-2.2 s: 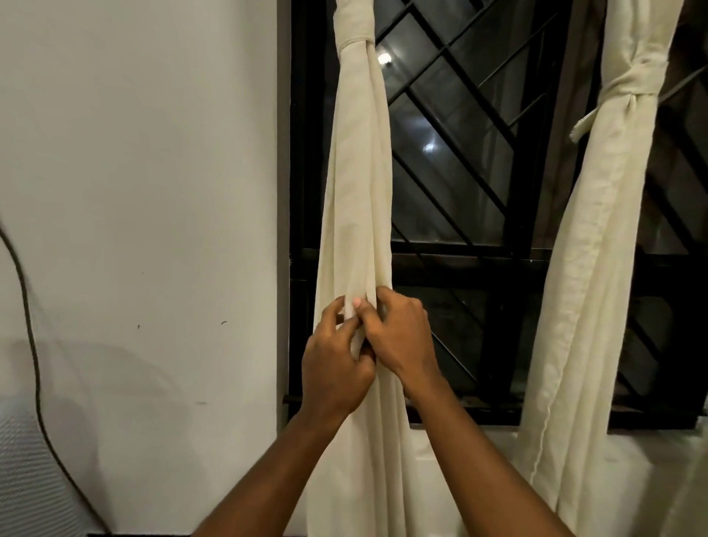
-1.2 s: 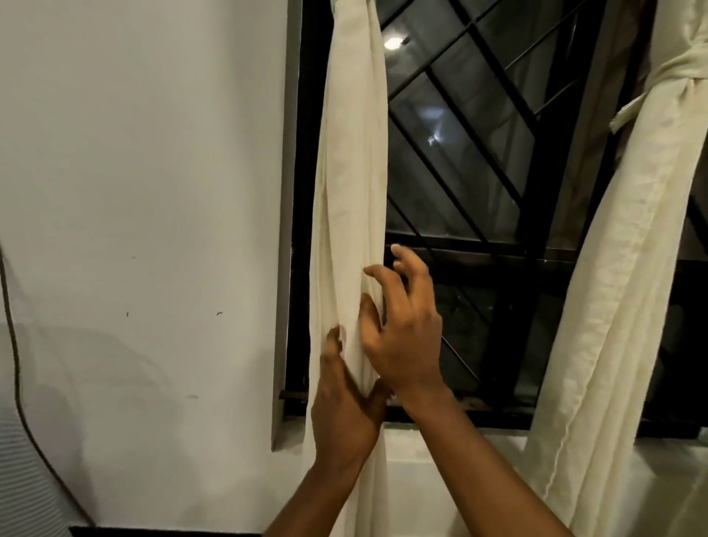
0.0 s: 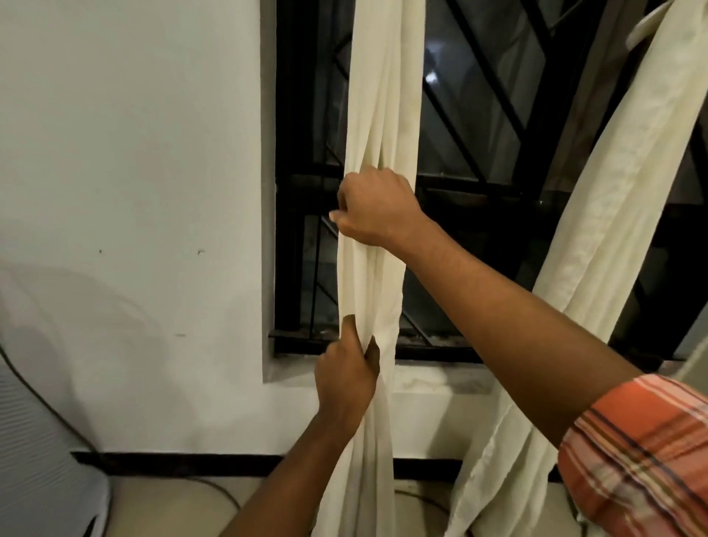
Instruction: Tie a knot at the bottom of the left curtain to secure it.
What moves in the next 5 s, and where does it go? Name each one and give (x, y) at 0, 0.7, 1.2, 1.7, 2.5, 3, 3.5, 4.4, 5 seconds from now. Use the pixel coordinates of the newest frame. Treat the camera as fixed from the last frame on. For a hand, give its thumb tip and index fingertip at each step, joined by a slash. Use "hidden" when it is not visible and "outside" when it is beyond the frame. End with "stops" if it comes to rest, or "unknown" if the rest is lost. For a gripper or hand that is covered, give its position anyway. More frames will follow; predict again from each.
cream tied-back curtain: (374, 210) (351, 282) (326, 363) (339, 428) (319, 452) (329, 351) (352, 161) (337, 157) (344, 122)
left hand: (378, 332)/(354, 314) (353, 421)/(338, 400) outside/(322, 511) outside (318, 478)/(311, 497) (346, 529)/(340, 535) (381, 372)/(379, 358) (311, 194)/(313, 186) (304, 119)/(311, 158)
right hand: (331, 205)/(345, 208) (339, 319)/(334, 315) unknown

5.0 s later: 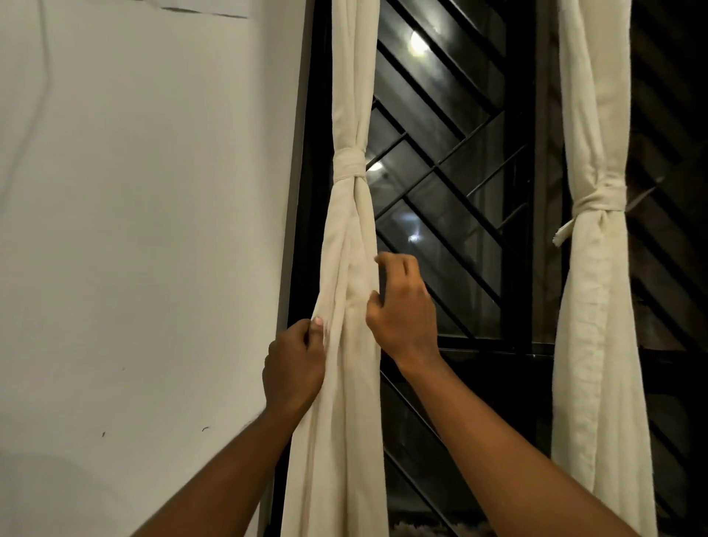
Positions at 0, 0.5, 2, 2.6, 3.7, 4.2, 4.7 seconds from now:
cream tied-back curtain: (348, 321) (338, 317) (334, 366) (368, 439) outside outside outside
left hand: (316, 316)/(321, 345) (309, 318)/(312, 322) outside outside unknown
right hand: (377, 293)/(375, 263) (332, 296)/(327, 260) outside outside outside outside outside

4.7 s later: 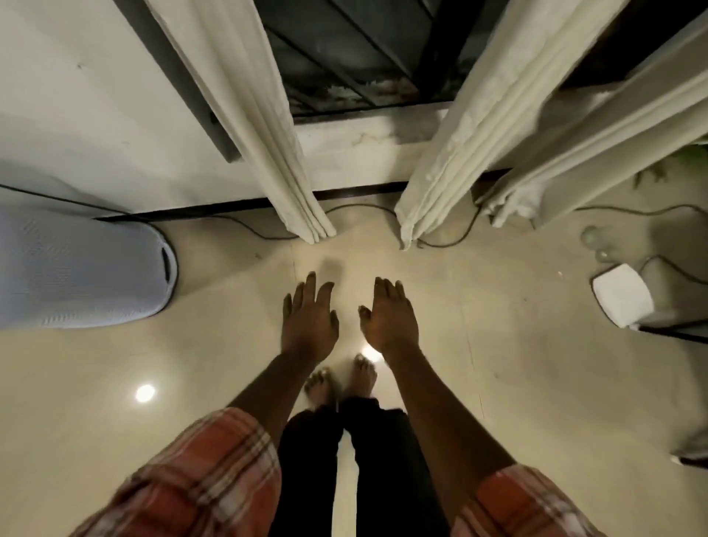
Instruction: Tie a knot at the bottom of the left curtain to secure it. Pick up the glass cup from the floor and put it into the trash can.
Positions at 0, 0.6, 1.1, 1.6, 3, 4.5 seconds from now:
frosted glass cup: (593, 237) (593, 237) (593, 237) (593, 237) (593, 237) outside
small clear glass bottle: (605, 255) (605, 255) (605, 255) (605, 255) (605, 255) outside
left hand: (329, 310)/(326, 278) (411, 334)/(410, 287) (706, 313)/(707, 262) outside (606, 257)/(605, 223) outside
right hand: (362, 303)/(381, 273) (481, 320)/(512, 281) outside outside (601, 260)/(623, 257) outside

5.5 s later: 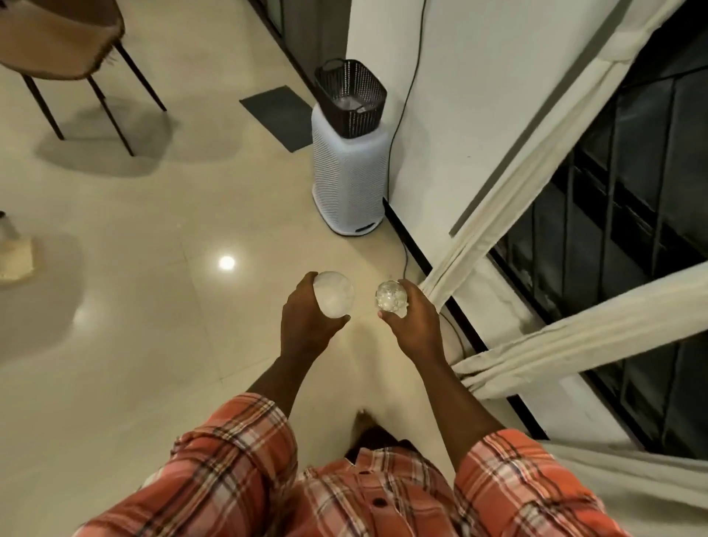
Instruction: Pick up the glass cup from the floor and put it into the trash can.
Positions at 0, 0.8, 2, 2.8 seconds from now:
frosted glass cup: (332, 295) (316, 140) (331, 43) (346, 94)
small clear glass bottle: (391, 298) (358, 152) (356, 69) (358, 112)
left hand: (352, 320)/(322, 280) (329, 156)/(302, 126) (334, 53)/(330, 32) (341, 98)/(352, 86)
right hand: (380, 314)/(394, 286) (352, 163)/(359, 146) (349, 71)/(364, 66) (353, 114)/(368, 110)

